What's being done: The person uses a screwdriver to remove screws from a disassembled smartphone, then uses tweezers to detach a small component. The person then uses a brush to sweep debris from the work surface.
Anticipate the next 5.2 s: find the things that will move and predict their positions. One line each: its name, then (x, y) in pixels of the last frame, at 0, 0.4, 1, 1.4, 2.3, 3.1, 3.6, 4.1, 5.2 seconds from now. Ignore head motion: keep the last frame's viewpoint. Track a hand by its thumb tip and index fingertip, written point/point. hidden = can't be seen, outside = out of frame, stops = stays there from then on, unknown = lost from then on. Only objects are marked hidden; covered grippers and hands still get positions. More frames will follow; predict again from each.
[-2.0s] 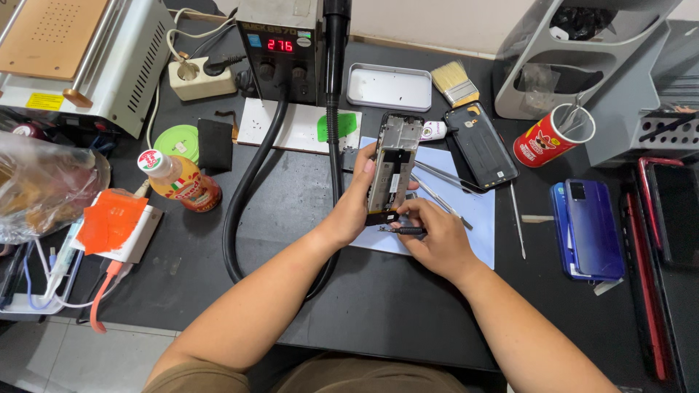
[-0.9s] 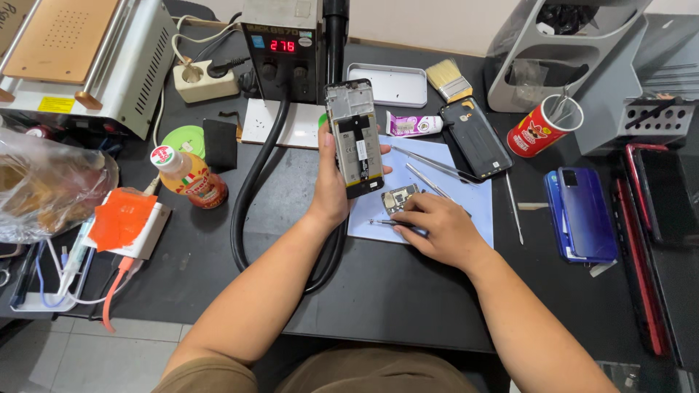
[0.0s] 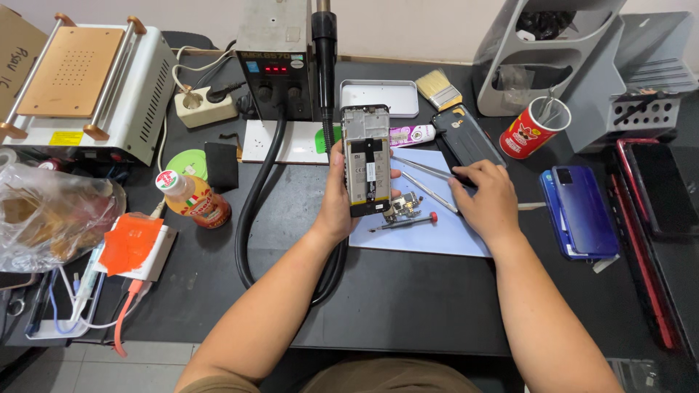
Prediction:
disassembled smartphone body: (367, 159) (365, 159) (372, 149) (381, 154) (385, 155) (387, 159) (389, 159) (388, 160) (373, 150)
long metal tweezers: (429, 169) (454, 162) (509, 132) (491, 165) (472, 181) (458, 182) (456, 183) (453, 184) (477, 144)
left hand: (335, 153)/(362, 136) (332, 150)/(363, 136) (379, 177)/(365, 130) (390, 194)/(373, 133) (393, 195)/(374, 136) (396, 196)/(380, 143) (398, 197)/(381, 142) (397, 197)/(381, 143) (386, 186)/(362, 136)
right hand: (450, 182)/(454, 170) (461, 175)/(464, 173) (475, 166)/(481, 146) (450, 181)/(450, 171) (433, 198)/(429, 189) (432, 198)/(425, 194) (431, 197)/(424, 193) (431, 198)/(423, 195) (478, 177)/(473, 168)

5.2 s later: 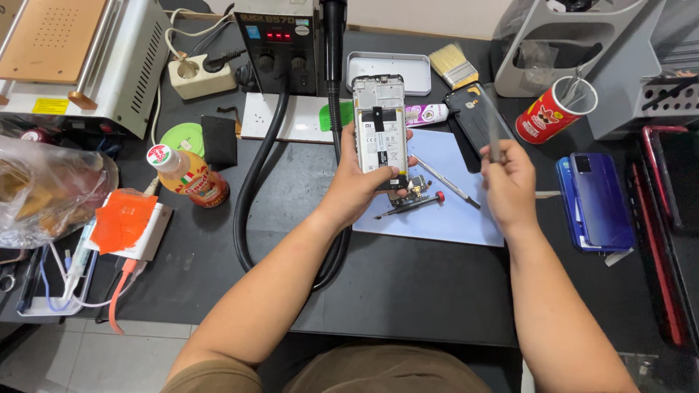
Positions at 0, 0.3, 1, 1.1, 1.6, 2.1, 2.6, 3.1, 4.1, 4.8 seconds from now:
disassembled smartphone body: (380, 131) (377, 130) (377, 128) (376, 128) (374, 127) (373, 123) (372, 123) (392, 127) (399, 127) (392, 127)
red-capped precision screwdriver: (412, 206) (412, 206) (412, 206) (412, 206) (406, 210) (412, 195) (427, 195) (419, 194) (425, 196) (420, 194)
long metal tweezers: (491, 128) (463, 149) (446, 160) (443, 162) (455, 170) stops
left hand: (393, 169)/(369, 115) (391, 166)/(366, 116) (391, 165)/(365, 114) (391, 165)/(364, 113) (383, 159)/(360, 110) (346, 128)/(364, 106) (346, 127)/(364, 108) (369, 138)/(378, 115) (381, 147)/(385, 122) (372, 142)/(377, 119)
right hand: (488, 163)/(484, 154) (472, 161)/(475, 154) (459, 177)/(457, 165) (459, 169)/(460, 159) (408, 217)/(412, 204) (412, 203)/(418, 192) (418, 195)/(427, 188) (417, 197)/(425, 189) (414, 199)/(419, 195) (413, 199)/(417, 180)

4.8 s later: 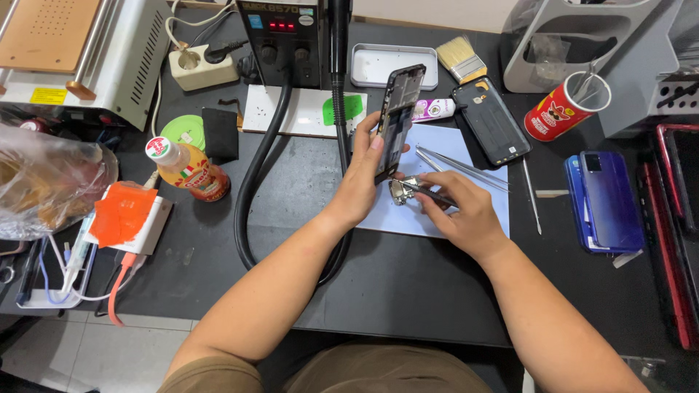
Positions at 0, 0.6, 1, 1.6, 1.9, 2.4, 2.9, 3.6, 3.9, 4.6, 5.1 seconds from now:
disassembled smartphone body: (398, 122) (389, 118) (386, 119) (380, 119) (374, 119) (379, 119) (401, 125) (389, 121) (372, 119) stops
left hand: (377, 137)/(383, 113) (368, 132)/(375, 109) (365, 130)/(374, 108) (358, 126)/(370, 104) (348, 125)/(369, 107) (354, 122)/(372, 103) (379, 137)/(390, 113) (366, 129)/(378, 104) (346, 122)/(372, 103) stops

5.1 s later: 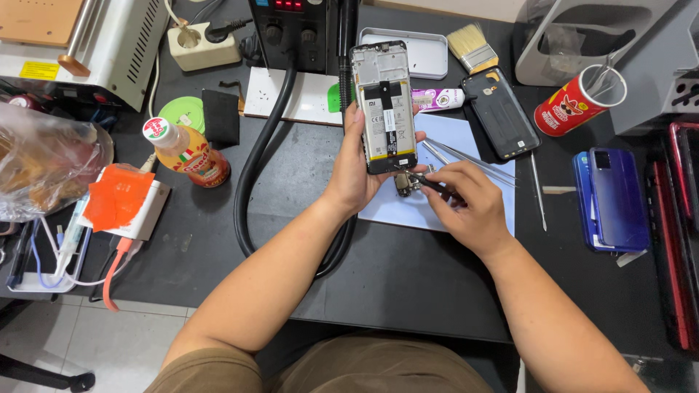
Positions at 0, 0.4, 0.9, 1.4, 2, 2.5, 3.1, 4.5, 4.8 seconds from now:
disassembled smartphone body: (384, 106) (385, 107) (406, 127) (409, 130) (409, 128) (410, 130) (420, 138) (402, 136) (404, 136)
red-capped precision screwdriver: (436, 187) (437, 189) (435, 193) (434, 193) (432, 193) (434, 192) (453, 178) (472, 231) (474, 231)
small black phone speaker module: hidden hidden (399, 181) (401, 184) (398, 183) (400, 184) (421, 169) (415, 162) (417, 162)
left hand: (357, 111)/(379, 89) (357, 110)/(382, 91) (376, 117)/(409, 111) (380, 120)/(409, 117) (384, 121)/(409, 114) (382, 118)/(411, 113) (420, 165)/(413, 119) (409, 160)/(394, 120) (410, 160)/(395, 121)
right hand: (425, 191)/(432, 177) (424, 194)/(430, 180) (422, 195)/(423, 173) (420, 198)/(425, 180) (428, 198)/(421, 182) (424, 198)/(422, 178) (438, 177)/(443, 179) (473, 243)/(473, 233) (471, 242)/(473, 231)

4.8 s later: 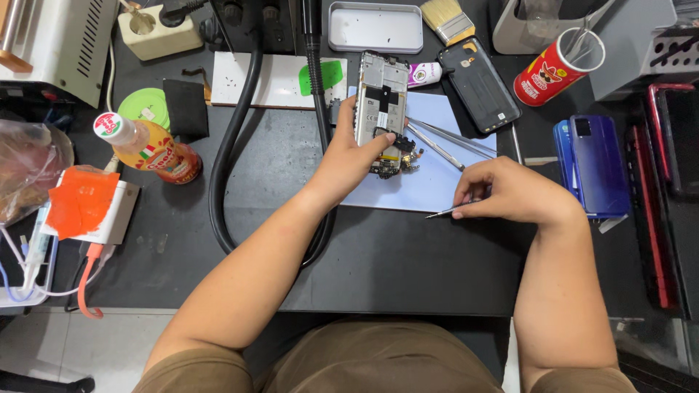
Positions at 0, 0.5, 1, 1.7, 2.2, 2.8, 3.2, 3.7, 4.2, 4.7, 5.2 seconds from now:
disassembled smartphone body: (381, 112) (381, 112) (382, 112) (391, 116) (377, 109) (379, 110) (380, 108) (382, 104) (388, 106) (382, 105) (370, 99)
red-capped precision screwdriver: (455, 209) (454, 185) (446, 193) (443, 181) stops
small black phone speaker module: (396, 140) (393, 139) (399, 143) (412, 154) (457, 117) (442, 123) stops
left hand: (389, 138)/(372, 97) (389, 137)/(374, 98) (395, 140)/(377, 97) (407, 150)/(386, 100) (383, 115)/(373, 91) (383, 114)/(373, 92) (376, 114)/(373, 88) (370, 116)/(376, 78) (388, 129)/(378, 88) (383, 128)/(375, 82) (370, 123)/(362, 75)
right hand: (456, 218)/(457, 207) (451, 197)/(450, 188) (438, 205)/(440, 191) (423, 162)/(428, 149) (464, 125)/(468, 119) (452, 134)/(455, 130) (449, 137)/(452, 132) (445, 138)/(449, 133) (460, 122)/(468, 108) (583, 229)/(545, 248) (605, 253)/(577, 229)

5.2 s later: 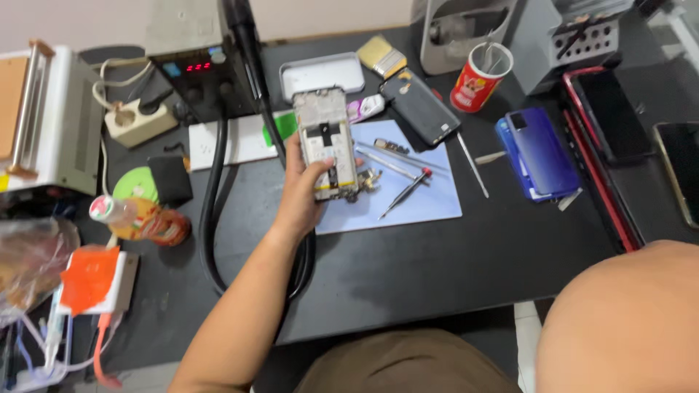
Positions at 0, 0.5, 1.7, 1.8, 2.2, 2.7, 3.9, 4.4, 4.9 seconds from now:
disassembled smartphone body: (327, 143) (336, 141) (366, 167) (365, 167) (364, 165) (344, 151) (327, 139) (308, 163) (288, 156)
left hand: (329, 162)/(317, 125) (338, 161)/(325, 123) (361, 181)/(360, 157) (363, 178)/(358, 153) (360, 178)/(357, 154) (336, 160)/(333, 136) (327, 163)/(305, 119) (312, 146)/(314, 135) (291, 145)/(287, 127)
right hand: (517, 235)/(498, 220) (431, 168)/(452, 127) (392, 140)/(401, 123) (391, 139)/(400, 125) (392, 135)/(397, 127) (383, 152)/(395, 129) (366, 180)/(383, 141) (356, 197)/(367, 168) (355, 206)/(353, 191)

